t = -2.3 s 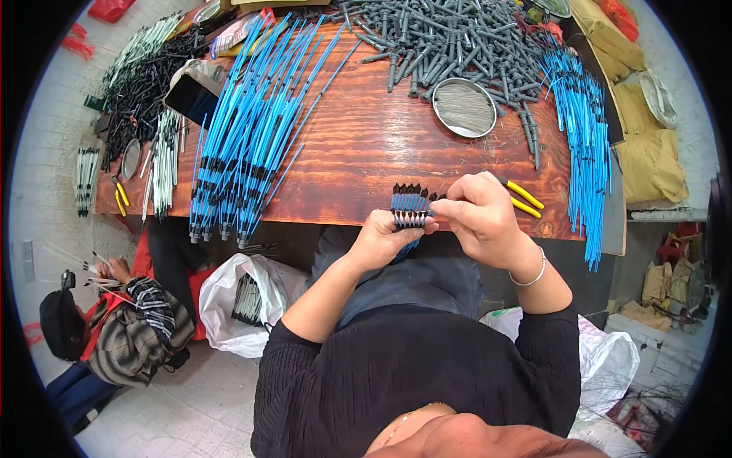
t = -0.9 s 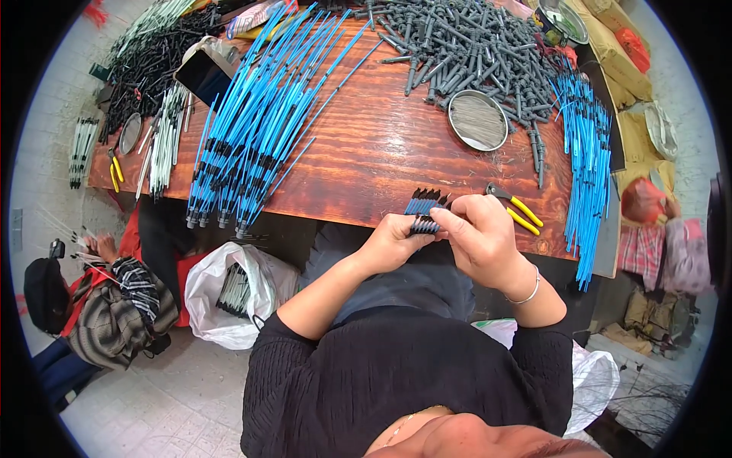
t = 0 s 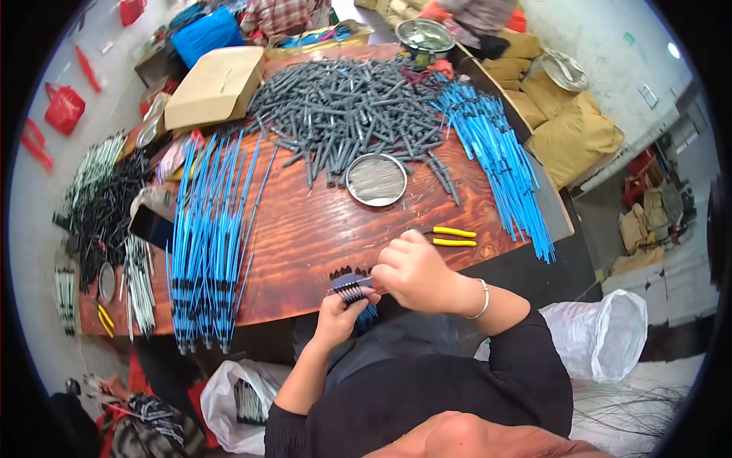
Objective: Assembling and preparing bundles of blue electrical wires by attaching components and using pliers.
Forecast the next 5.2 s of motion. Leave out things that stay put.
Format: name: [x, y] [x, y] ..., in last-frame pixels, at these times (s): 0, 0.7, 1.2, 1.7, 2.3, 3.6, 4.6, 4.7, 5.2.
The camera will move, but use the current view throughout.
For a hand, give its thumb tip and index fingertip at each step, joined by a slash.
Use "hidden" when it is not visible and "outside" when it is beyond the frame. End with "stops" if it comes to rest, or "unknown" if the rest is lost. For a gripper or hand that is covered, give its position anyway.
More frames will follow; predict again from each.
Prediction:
bundle of blue ribs with black tips: [356, 295] [367, 346] [368, 319] [355, 299] [354, 294] stops
thin metal wire: [359, 283] [380, 367] [388, 324] [364, 284] [367, 279] [369, 287] stops
left hand: [369, 302]/[374, 294] [390, 359]/[396, 351] [385, 333]/[388, 320] [337, 295]/[370, 291] [340, 285]/[371, 289] [344, 289]/[373, 291] stops
right hand: [387, 288]/[376, 273] [365, 334]/[351, 318] [391, 200]/[392, 200] [385, 175]/[384, 175] [392, 190]/[390, 190] [409, 275]/[382, 269] [393, 275]/[379, 272] [394, 275]/[379, 273] [392, 267]/[379, 265]

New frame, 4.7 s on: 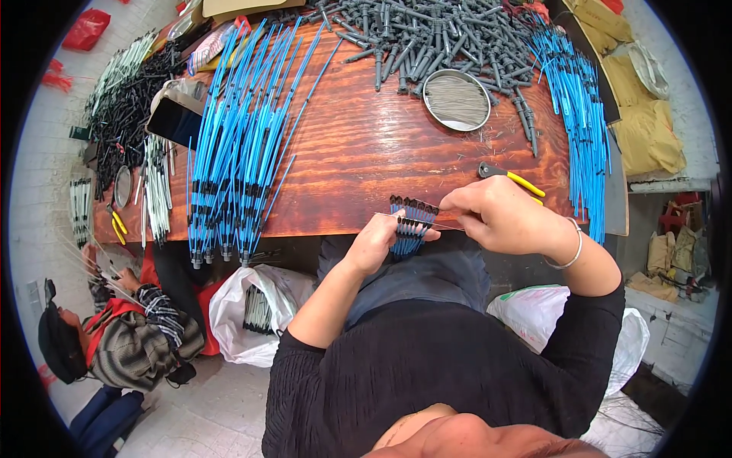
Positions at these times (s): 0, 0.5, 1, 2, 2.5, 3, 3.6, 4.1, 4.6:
bundle of blue ribs with black tips: [411, 227] [413, 225] [415, 224] [412, 222] [396, 256] [374, 347] [405, 319] [409, 236] [418, 223]
thin metal wire: [419, 222] [423, 222] [425, 221] [412, 220] [393, 259] [340, 406] [394, 374] [424, 257] [418, 225]
thin metal wire: [429, 206] [429, 204] [433, 203] [411, 202] [390, 246] [342, 438] [381, 388] [425, 233] [419, 202]
left hand: [399, 216]/[430, 228] [401, 219]/[432, 225] [397, 206]/[434, 223] [425, 238]/[434, 232] [418, 268]/[426, 259] [388, 389]/[398, 382] [414, 350]/[428, 336] [429, 260]/[437, 253] [431, 239]/[435, 234]
right hand: [468, 221]/[452, 213] [467, 210]/[452, 203] [477, 203]/[473, 196] [478, 205]/[478, 190] [466, 263]/[487, 197] [430, 337]/[381, 264] [458, 294]/[393, 226] [485, 151]/[475, 139] [440, 201]/[456, 203]

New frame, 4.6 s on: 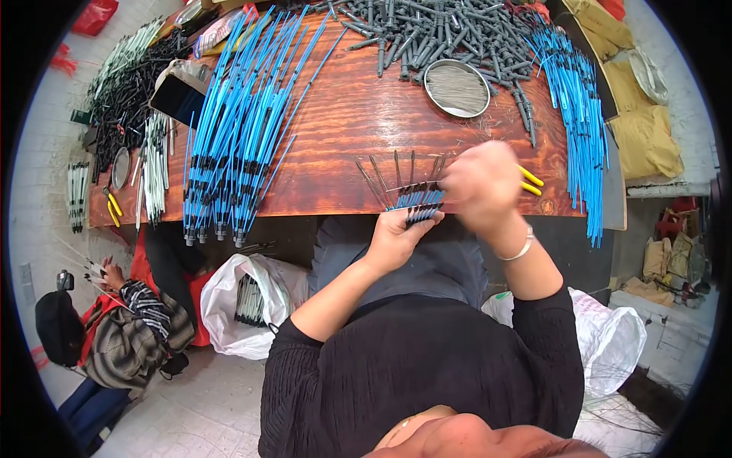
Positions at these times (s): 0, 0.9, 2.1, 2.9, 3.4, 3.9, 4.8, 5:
thin metal wire: [416, 207] hidden [429, 223] [422, 220] stops
thin metal wire: [419, 184] hidden [430, 226] [427, 228] stops
thin metal wire: hidden hidden hidden hidden [435, 163] [433, 164] [418, 162] [407, 162]
left hand: [429, 222]/[434, 217] [408, 246]/[387, 213] [424, 238]/[433, 216] unknown
right hand: [440, 175]/[456, 178] [397, 179]/[435, 184] [429, 175]/[444, 170] [472, 99]/[475, 100] [461, 172]/[458, 171] [462, 171]/[456, 169] [442, 170]/[443, 169] [430, 171]/[431, 168]

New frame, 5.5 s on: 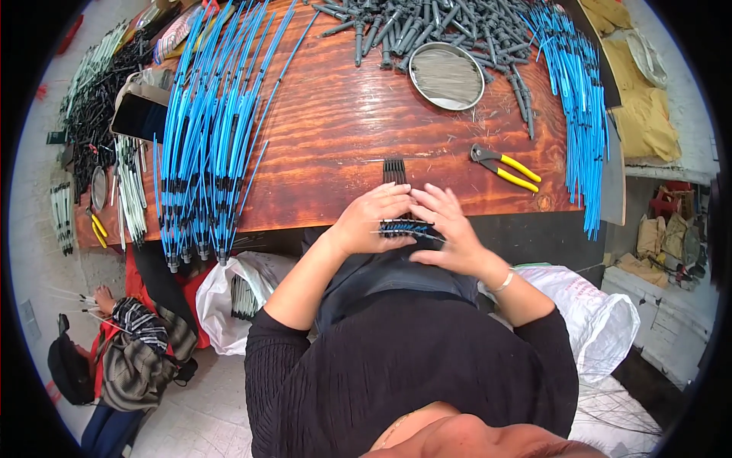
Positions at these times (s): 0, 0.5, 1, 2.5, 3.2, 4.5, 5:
bundle of blue ribs with black tips: [399, 220] [441, 243] [406, 222] [413, 225] [408, 228] [377, 221] [365, 227]
thin metal wire: [405, 222] [459, 238] [408, 193] [406, 221] hidden [384, 193] [375, 198]
thin metal wire: [412, 232] [470, 251] [419, 197] [408, 227] hidden [389, 199] [378, 204]
gray plastic notched runner: hidden hidden hidden hidden hidden [324, 189] [315, 204]
left hand: [410, 238]/[415, 208] [422, 246]/[427, 230] [409, 238]/[409, 224] [364, 30]/[360, 25] [455, 44]/[459, 30] [299, 183]/[316, 167] [298, 210]/[308, 182]
right hand: [416, 245]/[412, 210] [411, 261]/[406, 242] [391, 238]/[389, 233] [402, 241]/[397, 231] [403, 245]/[396, 231] [362, 231]/[359, 216] [350, 237]/[347, 229]

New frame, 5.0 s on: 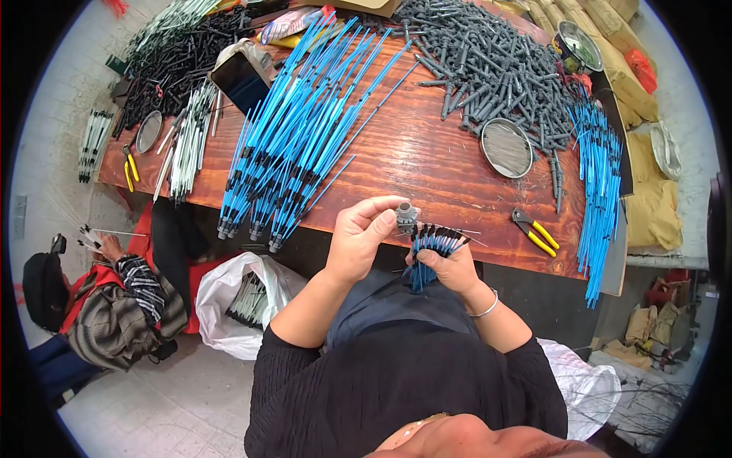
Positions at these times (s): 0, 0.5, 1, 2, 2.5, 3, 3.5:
bundle of blue ribs with black tips: [431, 250] [433, 253] [439, 259] [429, 254] [436, 257] [437, 259] [433, 271]
thin metal wire: [446, 228] [446, 233] [455, 242] [442, 231] [443, 231] [443, 239] [429, 253]
thin metal wire: [447, 234] [451, 240] [460, 245] [448, 234] [448, 234] [448, 241] [438, 256]
gray plastic notched runner: [406, 216] [416, 223] [421, 239] [407, 241] [416, 251] [415, 259] [419, 277]
left hand: [392, 217]/[402, 198] [422, 244]/[412, 201] [433, 265]/[422, 226] [418, 260]/[412, 229] [423, 270]/[424, 236] [420, 284]/[430, 250] [417, 299]/[431, 265]
right hand: [418, 254]/[413, 248] [418, 255]/[412, 246] [420, 262]/[424, 263] [421, 259]/[425, 246] [429, 267]/[419, 251] [424, 275]/[425, 266] [430, 283]/[422, 273]

